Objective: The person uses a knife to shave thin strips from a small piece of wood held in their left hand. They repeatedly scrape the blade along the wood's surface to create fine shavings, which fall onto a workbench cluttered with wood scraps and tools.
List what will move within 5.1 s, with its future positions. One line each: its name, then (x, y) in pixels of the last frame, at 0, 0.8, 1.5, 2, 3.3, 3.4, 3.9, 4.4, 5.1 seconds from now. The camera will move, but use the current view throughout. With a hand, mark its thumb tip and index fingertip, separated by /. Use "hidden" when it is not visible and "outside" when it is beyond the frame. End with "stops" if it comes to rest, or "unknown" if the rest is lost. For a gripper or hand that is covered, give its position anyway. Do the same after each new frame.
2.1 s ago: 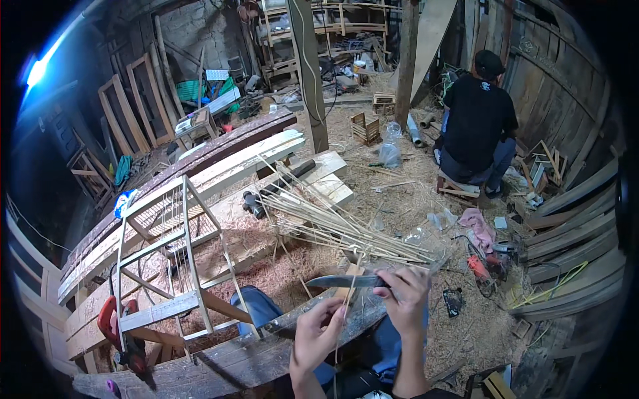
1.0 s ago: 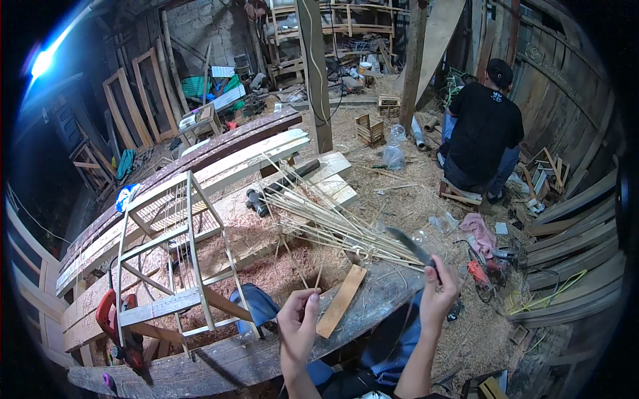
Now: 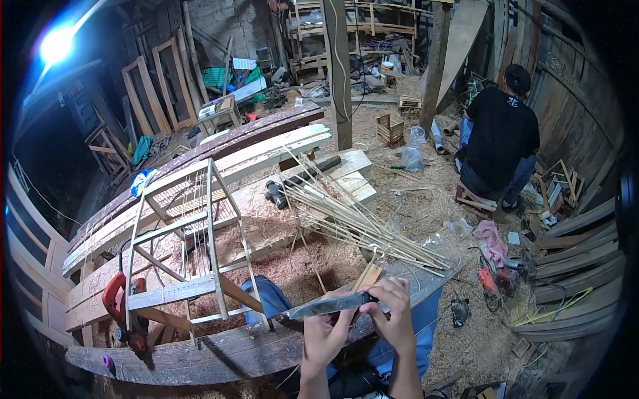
knife with dark handle: (337, 304) (368, 285) (346, 303) (352, 302) (350, 303) (351, 304) (410, 276) (353, 301) (412, 273)
thin bamboo stick: (337, 310) (355, 292) (348, 307) (350, 306) (351, 307) (352, 306) (349, 303) (353, 309) (349, 301)
right hand: (356, 307)/(363, 293) (379, 293)/(385, 286) (356, 311)/(365, 296) (362, 309)/(372, 291) (359, 311)/(373, 294) (364, 307)/(378, 291) (412, 285)/(421, 277) (359, 311)/(373, 295) (418, 279)/(431, 273)

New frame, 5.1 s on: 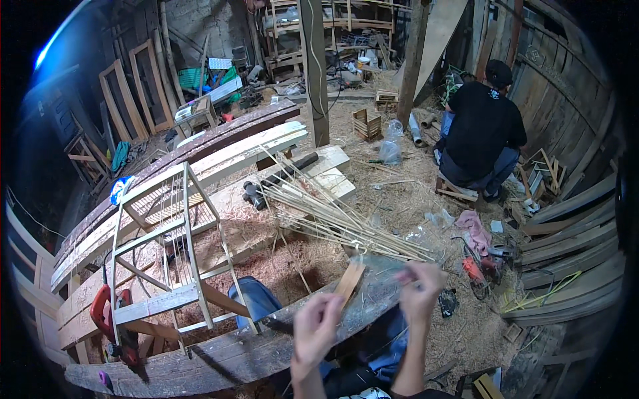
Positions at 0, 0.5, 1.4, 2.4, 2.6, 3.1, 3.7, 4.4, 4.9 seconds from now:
knife with dark handle: (395, 267) (353, 287) (423, 258) (337, 303) (340, 306) (406, 253) (344, 294) (334, 303) (424, 248)
thin bamboo stick: (333, 300) (316, 304) (308, 301) (334, 311) (337, 312) (322, 311) (336, 303) (337, 309) (326, 305)
left hand: (331, 301)/(335, 303) (327, 294)/(334, 294) (306, 305)/(318, 309) (340, 309)/(342, 289) (342, 313)/(344, 294) (317, 315)/(326, 304) (332, 303)/(338, 286) (340, 307)/(342, 291) (319, 315)/(328, 302)
right hand: (402, 273)/(415, 266) (362, 295)/(374, 279) (424, 269)/(434, 265) (345, 313)/(359, 292) (349, 314)/(361, 292) (410, 268)/(416, 264) (352, 303)/(364, 285) (343, 313)/(358, 291) (420, 266)/(429, 261)

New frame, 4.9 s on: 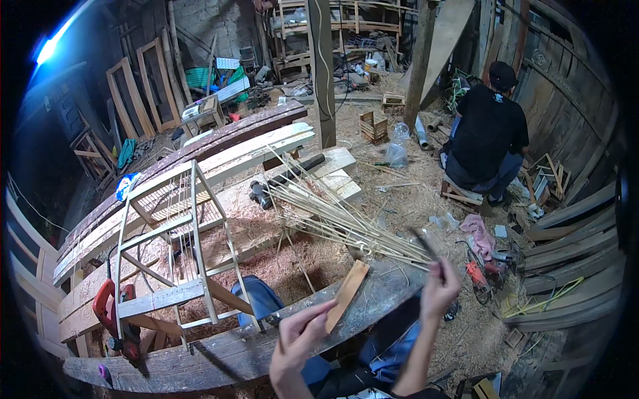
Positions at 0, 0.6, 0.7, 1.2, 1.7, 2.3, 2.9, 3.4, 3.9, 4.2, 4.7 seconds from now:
knife with dark handle: (428, 250) (366, 255) (355, 267) (408, 244) (420, 247) (410, 261) (335, 303) (347, 303) (410, 269) (341, 304) (348, 292)
thin bamboo stick: (330, 304) (346, 295) (358, 292) (385, 290) (378, 307) (361, 204) (386, 204) (379, 248) (363, 220) (357, 211) (377, 244)
left hand: (324, 313)/(333, 301) (348, 300)/(350, 294) (354, 302)/(357, 297) (364, 317)/(370, 309) (357, 316)/(362, 311) (337, 294)/(343, 290) (347, 303)/(349, 298) (346, 312)/(348, 304) (341, 301)/(347, 300) (337, 296)/(341, 289) (344, 302)/(347, 298)
right hand: (424, 268)/(433, 264) (368, 289)/(376, 264) (363, 293)/(366, 272) (405, 275)/(405, 257) (416, 273)/(415, 256) (406, 275)/(404, 262) (351, 313)/(368, 296) (359, 308)/(378, 292) (416, 278)/(424, 272) (354, 308)/(370, 292) (359, 302)/(376, 289)

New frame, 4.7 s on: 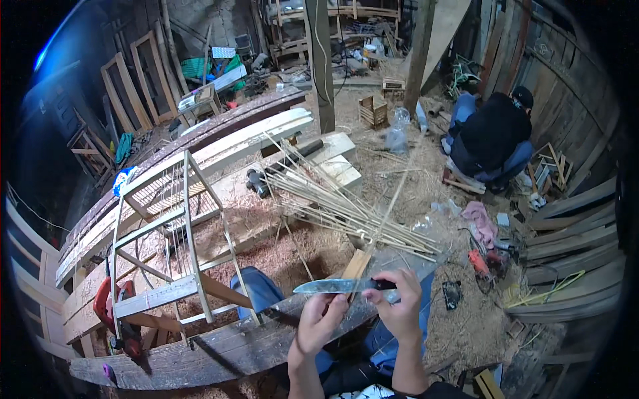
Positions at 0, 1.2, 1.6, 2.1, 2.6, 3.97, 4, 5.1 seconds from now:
knife with dark handle: (348, 285) (361, 274) (399, 256) (450, 245) (359, 278) (351, 284) (351, 283) (340, 293)
thin bamboo stick: (378, 234) (377, 230) (386, 246) (360, 245) (314, 277) (368, 224) (367, 223) (385, 234)
left hand: (344, 296)/(348, 290) (350, 289)/(357, 289) (349, 299)/(354, 288) (327, 297)/(332, 287) (333, 289)/(339, 284) (342, 291)/(347, 291) (341, 290)/(346, 290) (352, 293)/(357, 289)
right hand: (360, 295)/(377, 281) (373, 285)/(387, 272) (408, 269)/(420, 262) (452, 259)/(457, 258) (372, 286)/(382, 275) (368, 286)/(376, 280) (370, 285)/(376, 280) (352, 299)/(364, 289)

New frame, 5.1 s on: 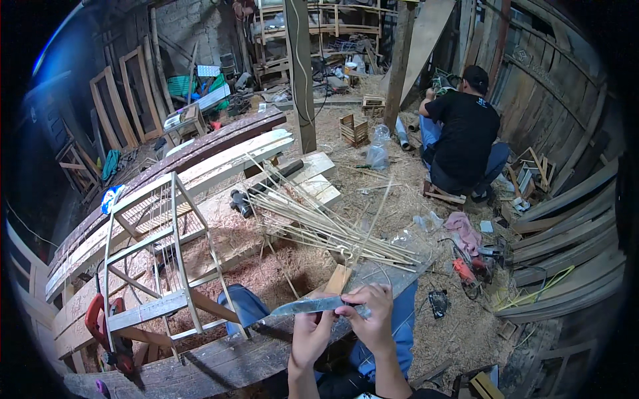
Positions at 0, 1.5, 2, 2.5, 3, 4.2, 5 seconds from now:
knife with dark handle: (323, 304) (343, 303) (337, 300) (338, 299) (356, 287) (331, 311) (398, 272)
thin bamboo stick: (362, 247) (338, 251) (354, 252) (353, 255) (330, 279) (366, 270) (315, 267)
left hand: (334, 304)/(338, 300) (326, 296)/(332, 295) (338, 300)/(342, 290) (333, 304)/(333, 285) (320, 300)/(310, 273) (340, 311)/(345, 303) (304, 305)/(312, 300)
right hand: (334, 309)/(345, 300) (354, 305)/(362, 295) (346, 306)/(358, 296) (350, 305)/(364, 294) (367, 295)/(381, 286) (344, 315)/(356, 302) (402, 282)/(410, 280)

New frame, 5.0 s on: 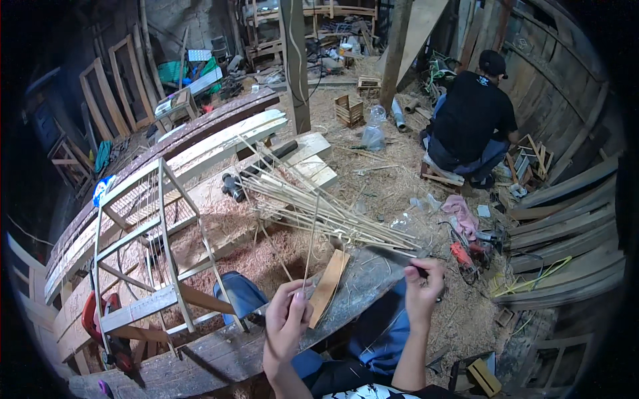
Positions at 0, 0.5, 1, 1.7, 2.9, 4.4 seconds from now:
knife with dark handle: (398, 258) (315, 301) (329, 293) (338, 290) (360, 279) (383, 258)
thin bamboo stick: (310, 254) (342, 267) (346, 265) (313, 283) (339, 286) (331, 288)
left hand: (300, 296)/(308, 290) (328, 300)/(332, 291) (329, 302)/(331, 294) (313, 292)/(311, 285) (333, 304)/(341, 296) (323, 303)/(329, 299)
right hand: (402, 268)/(411, 266) (330, 308)/(343, 295) (346, 293)/(357, 286) (352, 294)/(366, 284) (367, 289)/(382, 280) (391, 268)/(401, 266)

